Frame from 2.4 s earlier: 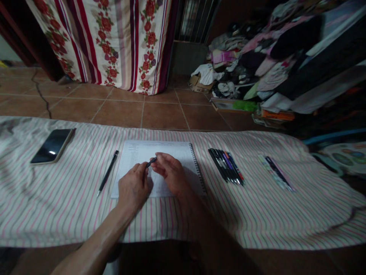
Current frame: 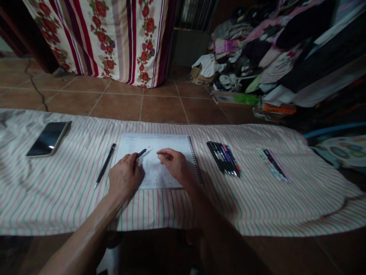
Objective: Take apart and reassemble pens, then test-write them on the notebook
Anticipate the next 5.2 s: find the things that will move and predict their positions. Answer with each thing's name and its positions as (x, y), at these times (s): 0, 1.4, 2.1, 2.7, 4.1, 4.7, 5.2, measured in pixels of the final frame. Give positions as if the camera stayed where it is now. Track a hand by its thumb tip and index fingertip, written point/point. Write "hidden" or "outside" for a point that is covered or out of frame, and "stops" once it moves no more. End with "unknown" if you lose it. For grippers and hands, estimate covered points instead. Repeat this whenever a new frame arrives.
red pen barrel: (136, 157) (147, 158) (147, 159) (148, 159) (151, 159) (152, 158) (149, 149)
black pen grip section: (141, 153) (153, 156) (154, 156) (154, 155) (157, 156) (157, 154) (166, 148)
small metal pen tip: (158, 154) (173, 155) (172, 158) hidden hidden hidden hidden
left hand: (137, 160)/(137, 155) (147, 162)/(149, 158) (149, 162)/(150, 159) (150, 161)/(151, 158) (151, 163)/(153, 159) (152, 165)/(154, 158) (136, 149)/(126, 146)
right hand: (159, 156)/(156, 155) (174, 158)/(171, 155) (177, 155)/(174, 153) (165, 156)/(163, 156) (162, 151)/(162, 154) (162, 149)/(163, 153) (171, 144)/(173, 148)

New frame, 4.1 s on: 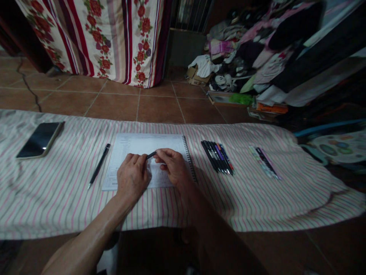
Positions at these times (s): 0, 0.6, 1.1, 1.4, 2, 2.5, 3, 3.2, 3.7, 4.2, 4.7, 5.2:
red pen barrel: (145, 158) (146, 158) (143, 149) (138, 148) (125, 151) (126, 152) (127, 151) (128, 151) (126, 151) (126, 151) (127, 150) (147, 149)
black pen grip section: (152, 155) (152, 154) (160, 147) (155, 147) (145, 153) (146, 154) (147, 153) (147, 153) (146, 153) (146, 153) (148, 150) (167, 146)
left hand: (145, 162)/(148, 159) (146, 164)/(148, 157) (129, 148)/(120, 146) (144, 151)/(143, 152) (141, 150)/(140, 150) (141, 151)/(141, 151) (142, 150)/(142, 152) (142, 149)/(141, 153) (140, 148)/(140, 153) (140, 149)/(140, 154) (143, 150)/(142, 147) (144, 159)/(144, 154)
right hand: (157, 150)/(157, 153) (156, 149)/(157, 152) (165, 144)/(167, 147) (160, 145)/(162, 149) (151, 152)/(150, 155) (152, 152)/(151, 156) (152, 152)/(153, 155) (152, 151)/(153, 155) (151, 151)/(152, 154) (151, 152)/(151, 155) (150, 153)/(151, 153) (166, 145)/(166, 146)

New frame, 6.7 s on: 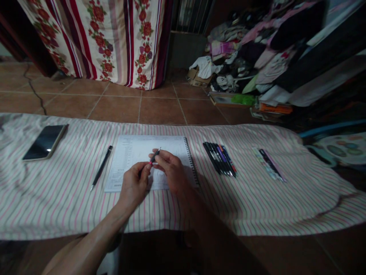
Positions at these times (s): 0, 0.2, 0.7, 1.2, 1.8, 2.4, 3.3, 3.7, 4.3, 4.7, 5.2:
right hand: (154, 155)/(153, 150) (152, 156)/(156, 152) (154, 156)/(160, 146) (153, 155)/(156, 157) (155, 156)/(155, 157) (156, 156)/(154, 155) (158, 154)/(156, 153) stops

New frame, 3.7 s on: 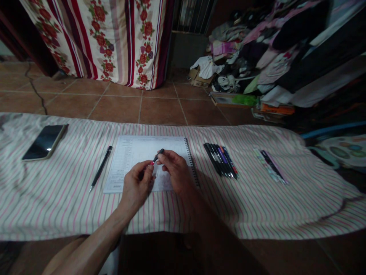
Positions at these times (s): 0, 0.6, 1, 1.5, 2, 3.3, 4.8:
red pen barrel: (152, 163) (151, 165) (149, 168) (147, 170) stops
black pen grip section: (158, 154) (160, 153) (159, 154) (160, 154) (160, 154) (160, 155) (173, 149)
left hand: (154, 166)/(154, 164) (156, 166)/(155, 163) (156, 166)/(154, 166) (156, 167)/(155, 165) (157, 170)/(156, 165) (157, 168)/(157, 169) (155, 169)/(156, 172)
right hand: (159, 155)/(158, 154) (160, 154)/(159, 153) (159, 155)/(158, 154) (159, 155)/(159, 153) (159, 156)/(160, 153) (161, 156)/(159, 153) (176, 147)/(172, 146)

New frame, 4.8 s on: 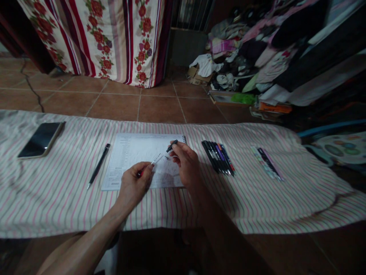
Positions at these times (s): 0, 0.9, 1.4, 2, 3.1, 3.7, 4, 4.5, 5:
black pen grip section: (171, 146) (175, 156) (176, 156) (176, 156) (176, 156) (176, 156) (174, 155) (178, 149) (180, 151)
left hand: (153, 166)/(154, 169) (151, 166)/(152, 167) (152, 166)/(153, 168) (157, 168)/(156, 166) (158, 170)/(161, 165) (155, 166)/(156, 165) (158, 166)/(156, 165) (158, 167)/(156, 166) (160, 169)/(158, 167)
right hand: (174, 144)/(170, 143) (172, 157)/(175, 155) (171, 152)/(168, 152) (164, 155)/(163, 156) (167, 153)/(165, 155) (176, 156)/(175, 154) (173, 158)/(171, 153) (178, 147)/(174, 145) (179, 147)/(178, 147)

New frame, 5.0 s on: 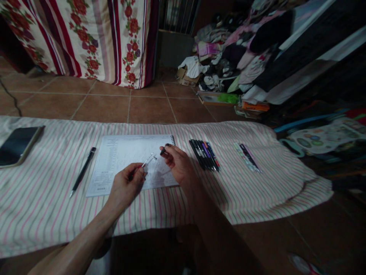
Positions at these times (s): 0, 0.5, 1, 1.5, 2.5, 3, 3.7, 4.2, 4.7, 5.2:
red pen barrel: (137, 170) (136, 168) (133, 170) (134, 171) (133, 172) (132, 172) (123, 171) (123, 171) (127, 172) (127, 171)
black pen grip section: (165, 150) (162, 158) (165, 156) hidden hidden hidden hidden hidden hidden hidden
small metal pen tip: (155, 158) (155, 158) (155, 158) (155, 158) (151, 158) (151, 159) (145, 160) (145, 162) hidden hidden
left hand: (147, 169)/(146, 168) (144, 169)/(144, 165) (139, 168)/(140, 168) (137, 169)/(139, 169) (137, 170)/(140, 171) (135, 171)/(138, 172) (124, 170)/(126, 170) (125, 170)/(127, 170) (130, 172)/(130, 172) (131, 172)/(130, 171)
right hand: (165, 146)/(165, 147) (162, 148)/(161, 148) (164, 157)/(160, 151) (159, 156)/(157, 151) (150, 156)/(150, 158) (151, 156)/(151, 158) (147, 163)/(144, 161) (147, 165)/(143, 164) (147, 167)/(144, 163) (145, 169)/(143, 163)

